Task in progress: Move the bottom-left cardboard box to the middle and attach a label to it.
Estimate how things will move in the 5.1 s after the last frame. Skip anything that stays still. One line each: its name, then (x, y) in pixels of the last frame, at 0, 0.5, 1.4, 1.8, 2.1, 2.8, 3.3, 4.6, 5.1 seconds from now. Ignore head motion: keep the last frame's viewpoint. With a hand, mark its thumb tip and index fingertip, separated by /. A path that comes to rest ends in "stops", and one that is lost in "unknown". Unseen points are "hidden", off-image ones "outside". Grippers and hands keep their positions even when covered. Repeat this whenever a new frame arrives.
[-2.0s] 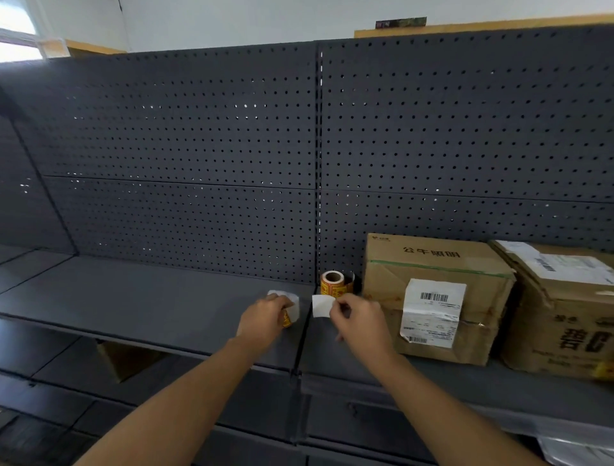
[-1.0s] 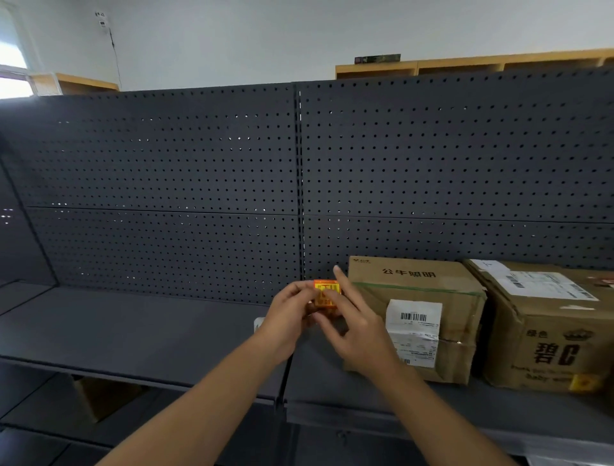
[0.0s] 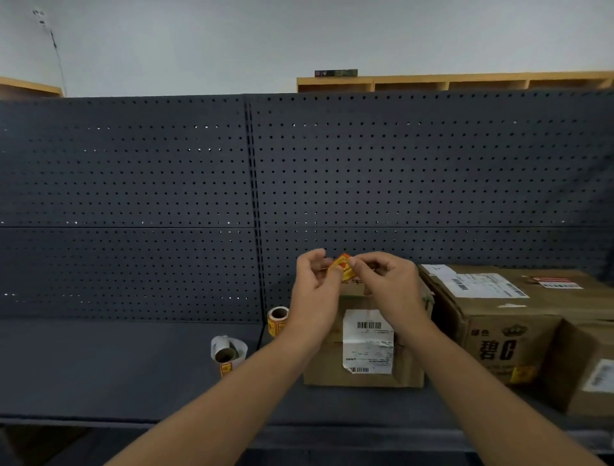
yellow and red fragile label: (343, 267) (387, 243) (413, 269) (420, 268) (414, 274) (412, 288) (414, 298) stops
left hand: (337, 262)/(327, 249) (388, 256)/(380, 254) (406, 265)/(400, 261) (411, 257)/(404, 259) (408, 268)/(400, 266) (409, 282)/(399, 279) (411, 292)/(405, 287) (405, 289)/(403, 277) (401, 287)/(403, 278)
right hand: (352, 259)/(349, 262) (398, 254)/(397, 250) (434, 263)/(435, 264) (430, 264)/(432, 268) (427, 274)/(428, 276) (422, 288)/(425, 290) (424, 296)/(428, 298) (413, 291)/(428, 296) (417, 293)/(426, 296)

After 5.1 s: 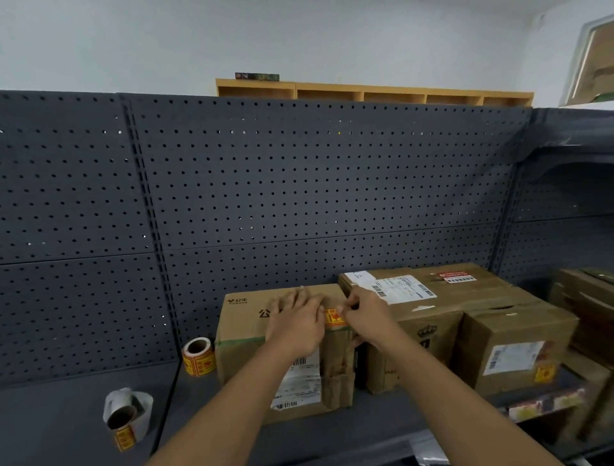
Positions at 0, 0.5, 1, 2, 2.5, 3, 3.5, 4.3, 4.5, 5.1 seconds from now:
left hand: (321, 304)/(324, 292) (324, 299)/(324, 292) (317, 301)/(323, 291) (323, 310)/(326, 294) (325, 310)/(327, 294) (315, 302)/(321, 297) (307, 302)/(289, 293) (248, 306)/(239, 321) (244, 303)/(233, 316) (247, 305)/(235, 317)
right hand: (338, 307)/(347, 309) (340, 300)/(346, 307) (346, 304)/(347, 308) (342, 307)/(344, 309) (345, 306)/(344, 309) (350, 303)/(349, 308) (336, 299)/(348, 309) (358, 307)/(350, 316) (344, 293)/(349, 310) (326, 297)/(345, 306)

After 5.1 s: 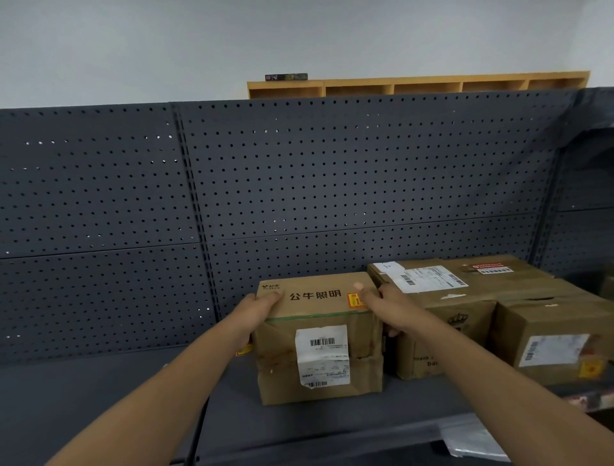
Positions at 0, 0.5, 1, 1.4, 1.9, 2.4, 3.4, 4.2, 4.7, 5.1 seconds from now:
cardboard box with green stripe and 公牛照明 print: (319, 336) (318, 336) (317, 318) (314, 351) (311, 354) (312, 351) (301, 342) (369, 277) (436, 249) (439, 259)
yellow and red fragile label: (357, 300) (357, 300) (366, 333) (358, 393) (356, 400) (357, 396) (346, 395) (432, 317) (496, 279) (499, 282)
left hand: (281, 290)/(270, 301) (280, 290)/(280, 309) (273, 315)/(269, 300) (283, 357)/(262, 324) (251, 330)/(251, 326) (264, 322)/(252, 321) (243, 312)/(253, 307) (307, 234)/(314, 237) (389, 206)/(394, 213) (398, 223)/(409, 224)
right hand: (355, 283)/(373, 294) (368, 284)/(369, 294) (368, 315)/(378, 293) (365, 386)/(364, 331) (370, 340)/(376, 321) (360, 309)/(358, 309) (350, 308)/(353, 303) (431, 223)/(427, 231) (495, 200)/(486, 207) (485, 214)/(479, 223)

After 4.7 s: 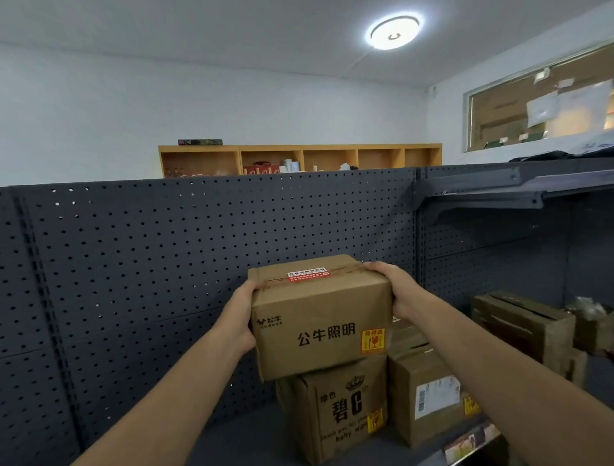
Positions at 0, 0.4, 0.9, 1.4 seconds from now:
cardboard box with green stripe and 公牛照明 print: (320, 317) (329, 324) stops
left hand: (269, 281)/(277, 286) (284, 295)/(295, 294) (285, 294)/(285, 297) (275, 289)/(274, 281)
right hand: (362, 264)/(359, 270) (361, 275)/(361, 282) (370, 269)/(368, 274) (366, 282)/(356, 268)

